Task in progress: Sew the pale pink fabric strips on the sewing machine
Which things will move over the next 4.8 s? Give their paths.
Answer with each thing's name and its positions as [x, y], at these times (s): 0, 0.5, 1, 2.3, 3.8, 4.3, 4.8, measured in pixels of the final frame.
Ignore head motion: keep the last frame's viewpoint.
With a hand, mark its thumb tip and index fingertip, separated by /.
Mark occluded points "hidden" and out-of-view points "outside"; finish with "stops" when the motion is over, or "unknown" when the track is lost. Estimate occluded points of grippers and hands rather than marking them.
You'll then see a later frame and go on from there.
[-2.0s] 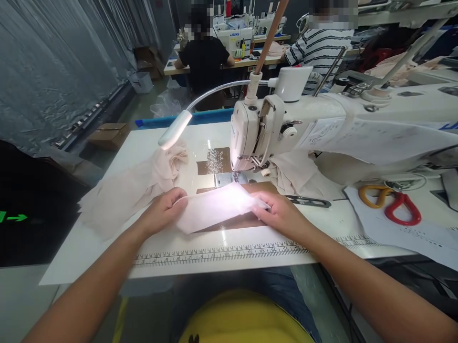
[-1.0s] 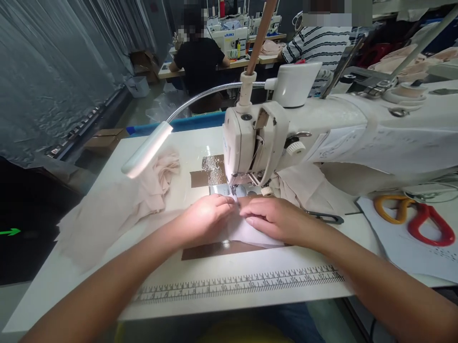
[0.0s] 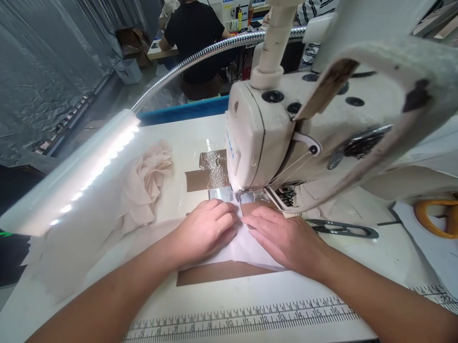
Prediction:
pale pink fabric piece: [230, 246] [232, 246] [240, 244] [235, 227] [235, 228] [237, 222] [234, 216]
left hand: [235, 230]/[236, 225] [236, 231]/[244, 217] [240, 237]/[244, 214] [231, 228]/[236, 225] [228, 226]/[235, 222] [231, 224]/[236, 219] [224, 217]/[237, 209]

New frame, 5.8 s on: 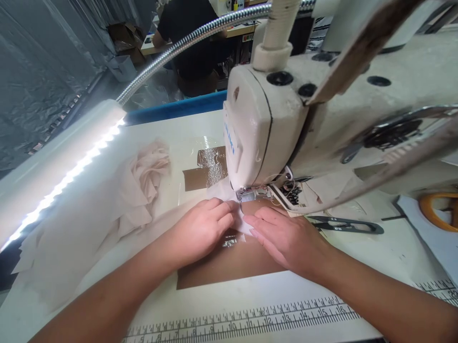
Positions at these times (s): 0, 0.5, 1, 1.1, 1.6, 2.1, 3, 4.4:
pale pink fabric piece: [211, 193] [208, 198] [208, 193] [209, 191] [207, 187] [197, 207] [200, 203] [198, 203]
left hand: [228, 221]/[231, 223] [231, 225]/[235, 222] [230, 221]/[233, 218] [229, 219]/[233, 216] [225, 214]/[234, 207] [255, 255]/[263, 233] [254, 240]/[261, 231] [256, 233]/[255, 233]
right hand: [260, 225]/[249, 223] [261, 225]/[255, 230] [260, 223]/[252, 226] [260, 222]/[252, 224] [264, 221]/[247, 218] [296, 241]/[274, 232] [287, 238]/[271, 231] [285, 250]/[269, 241]

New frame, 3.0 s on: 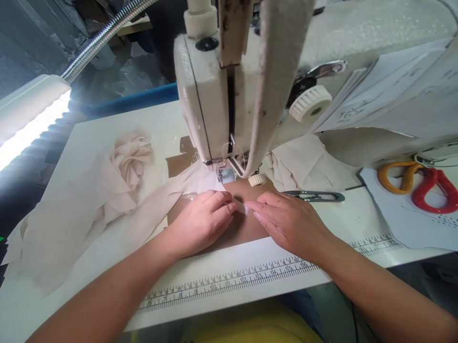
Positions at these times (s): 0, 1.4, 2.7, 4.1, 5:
left hand: [230, 215]/[238, 207] [232, 209]/[233, 209] [238, 234]/[242, 212] [214, 227]/[218, 209] [220, 223]/[218, 207]
right hand: [260, 211]/[248, 207] [258, 221]/[245, 216] [261, 221]/[250, 221] [260, 217]/[244, 213] [258, 217]/[245, 214]

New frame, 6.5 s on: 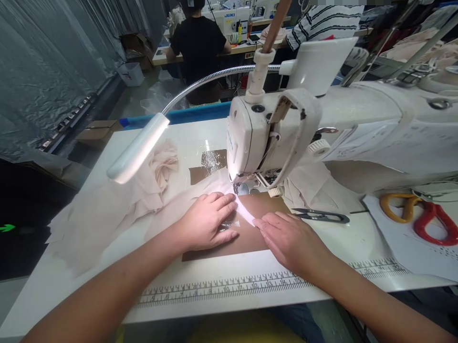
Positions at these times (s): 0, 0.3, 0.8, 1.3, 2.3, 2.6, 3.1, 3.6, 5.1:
left hand: [239, 233]/[240, 204] [238, 233]/[239, 202] [234, 224]/[237, 196] [227, 220]/[231, 198] [233, 224]/[236, 206] [232, 225]/[237, 208] [238, 233]/[241, 209] [234, 235]/[241, 211] [235, 225]/[239, 204]
right hand: [269, 228]/[255, 225] [268, 227]/[256, 226] [261, 225]/[251, 225] [254, 219]/[245, 220] [255, 219]/[243, 217] [255, 220]/[244, 217] [255, 221]/[243, 217] [259, 214]/[248, 215] [256, 221]/[242, 217]

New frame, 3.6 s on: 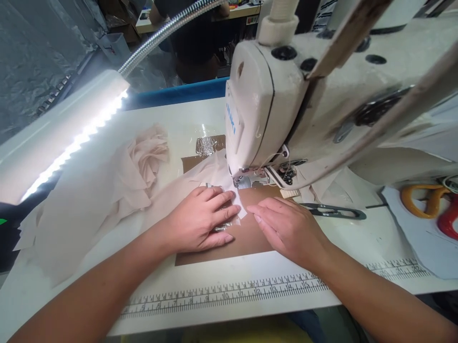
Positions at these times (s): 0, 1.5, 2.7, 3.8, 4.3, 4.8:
pale pink fabric piece: [193, 181] [195, 178] [191, 174] [192, 170] [185, 166] [178, 225]
left hand: [233, 238]/[241, 208] [234, 226]/[240, 200] [228, 210]/[237, 194] [224, 204]/[236, 191] [215, 194]/[226, 177] [188, 258]/[203, 251]
right hand: [263, 213]/[250, 212] [260, 220]/[243, 215] [252, 204]/[237, 196] [252, 201]/[236, 192] [249, 202]/[234, 195] [250, 204]/[237, 196]

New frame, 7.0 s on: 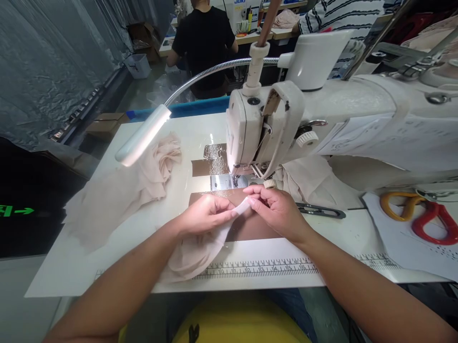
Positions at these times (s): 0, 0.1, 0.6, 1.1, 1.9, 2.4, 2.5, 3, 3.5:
pale pink fabric piece: [204, 241] [201, 239] [190, 236] [188, 233] [185, 236] [175, 227] [185, 221] [237, 245] [238, 244]
left hand: [240, 213]/[229, 224] [233, 213]/[223, 223] [196, 215]/[190, 219] [178, 232]/[174, 248] [177, 240]/[163, 260] [167, 230]/[170, 212] [175, 243]/[186, 229] [240, 261]/[239, 253] [236, 220]/[236, 203]
right hand: [251, 199]/[246, 199] [253, 196]/[250, 201] [251, 197]/[244, 196] [254, 204]/[249, 211] [254, 209]/[255, 220] [245, 202]/[241, 199] [244, 202]/[240, 201] [240, 228]/[234, 230] [243, 226]/[244, 231]

